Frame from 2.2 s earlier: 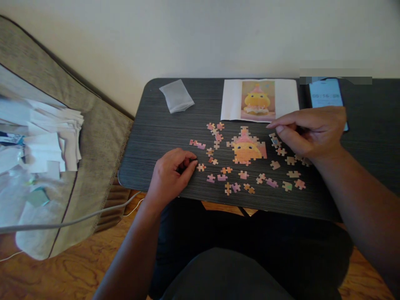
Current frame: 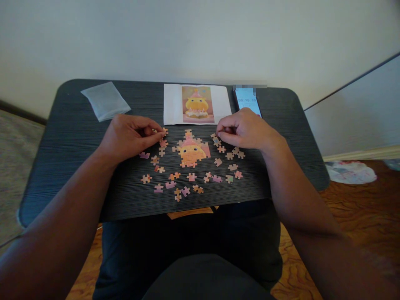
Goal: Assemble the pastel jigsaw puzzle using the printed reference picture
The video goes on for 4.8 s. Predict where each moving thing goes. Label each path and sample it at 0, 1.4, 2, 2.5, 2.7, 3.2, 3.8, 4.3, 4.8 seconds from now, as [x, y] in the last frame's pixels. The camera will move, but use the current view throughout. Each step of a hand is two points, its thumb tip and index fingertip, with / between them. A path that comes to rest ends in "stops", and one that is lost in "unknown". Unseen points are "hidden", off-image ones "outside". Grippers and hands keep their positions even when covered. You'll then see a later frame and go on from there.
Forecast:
right hand: [222, 138]/[221, 140] [218, 142]/[223, 143] [217, 142]/[224, 143] [216, 143]/[222, 143] [216, 143]/[223, 143] [215, 143]/[222, 143] [212, 144]/[224, 143] [214, 143]/[224, 143] [218, 135]/[222, 138]

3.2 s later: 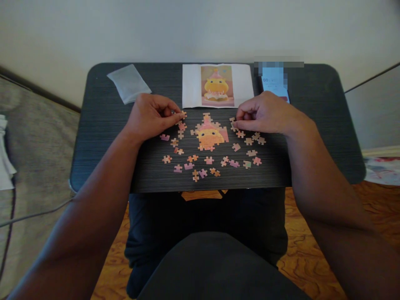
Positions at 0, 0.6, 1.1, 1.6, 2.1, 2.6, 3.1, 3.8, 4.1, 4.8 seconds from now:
left hand: [184, 116]/[181, 116] [186, 116]/[180, 117] [185, 117]/[181, 117] [183, 116]/[180, 116] [182, 116]/[180, 117] [179, 114]/[181, 113] [173, 115]/[178, 112] [183, 118]/[182, 119] stops
right hand: [233, 128]/[240, 128] [230, 128]/[242, 128] [232, 128]/[242, 128] [236, 119]/[241, 123] [239, 110]/[244, 118] [236, 115]/[240, 121] stops

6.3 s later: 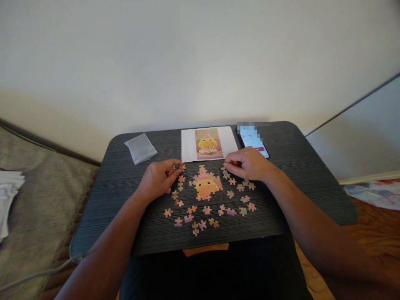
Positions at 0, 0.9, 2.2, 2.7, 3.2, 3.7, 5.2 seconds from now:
left hand: [183, 170]/[183, 169] [183, 170]/[185, 170] [182, 169]/[185, 169] [174, 168]/[177, 168] [174, 169]/[175, 169] [177, 175]/[177, 177] [179, 177]/[180, 175]
right hand: [226, 166]/[230, 170] [227, 167]/[230, 171] [227, 167]/[230, 171] [228, 167]/[231, 170] [228, 165]/[231, 169] [226, 167]/[230, 170] [225, 175]/[229, 178]

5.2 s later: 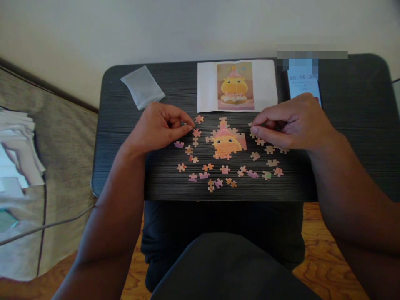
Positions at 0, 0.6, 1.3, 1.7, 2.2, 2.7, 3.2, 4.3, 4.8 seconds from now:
left hand: [193, 130]/[193, 128] [188, 126]/[190, 124] [178, 113]/[179, 113] [183, 116]/[184, 115] [191, 124]/[192, 119] [193, 125]/[192, 120] [193, 124]/[193, 120] stops
right hand: [253, 132]/[257, 136] [253, 129]/[257, 135] [257, 127]/[261, 131] [262, 114]/[268, 126] [258, 114]/[259, 122] [264, 112]/[266, 122] [265, 112]/[268, 122] [272, 105]/[274, 118] [269, 108]/[273, 120]

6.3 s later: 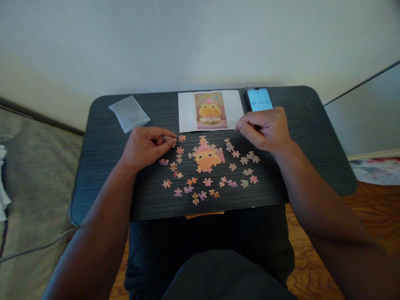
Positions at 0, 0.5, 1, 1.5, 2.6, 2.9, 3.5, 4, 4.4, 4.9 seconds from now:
pink and orange jigsaw piece: [208, 182] [208, 182] [208, 182] [208, 183] [205, 158] [203, 158] [197, 153] [188, 170] stops
left hand: [175, 142]/[177, 138] [175, 143]/[177, 142] [178, 143]/[179, 143] [178, 143]/[178, 142] [190, 156]/[192, 152] [198, 167]/[203, 163] [196, 159]/[197, 159] [185, 172]/[185, 174] [185, 169]/[183, 172] [184, 166]/[183, 168]
right hand: [237, 126]/[244, 135] [237, 127]/[244, 137] [219, 163]/[218, 163] [210, 183]/[207, 180] [206, 166]/[206, 157] [204, 165]/[204, 155] [210, 154]/[210, 148] [231, 125]/[231, 128] [238, 119]/[238, 125] [239, 122]/[243, 128]

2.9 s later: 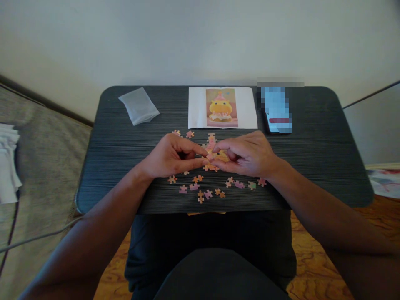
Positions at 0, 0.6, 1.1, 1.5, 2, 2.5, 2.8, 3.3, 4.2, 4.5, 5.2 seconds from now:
pink and orange jigsaw piece: [211, 156] [205, 150] [194, 167] stops
left hand: [205, 165]/[211, 161] [204, 157]/[205, 156] [191, 169]/[191, 171] [192, 166]/[189, 168] [190, 162]/[189, 164] [179, 131]/[176, 128] [175, 127]/[171, 124] [174, 127]/[170, 126] [175, 127]/[172, 126] [175, 127]/[172, 126] [177, 133]/[177, 130]
right hand: [212, 163]/[212, 153] [219, 152]/[219, 145] [245, 123]/[242, 127] [253, 117]/[250, 124] [253, 121]/[255, 127] [283, 98]/[275, 112] [318, 83]/[293, 102] [308, 89]/[297, 90] [296, 90]/[300, 80] [322, 85]/[314, 77] [326, 87]/[312, 95]

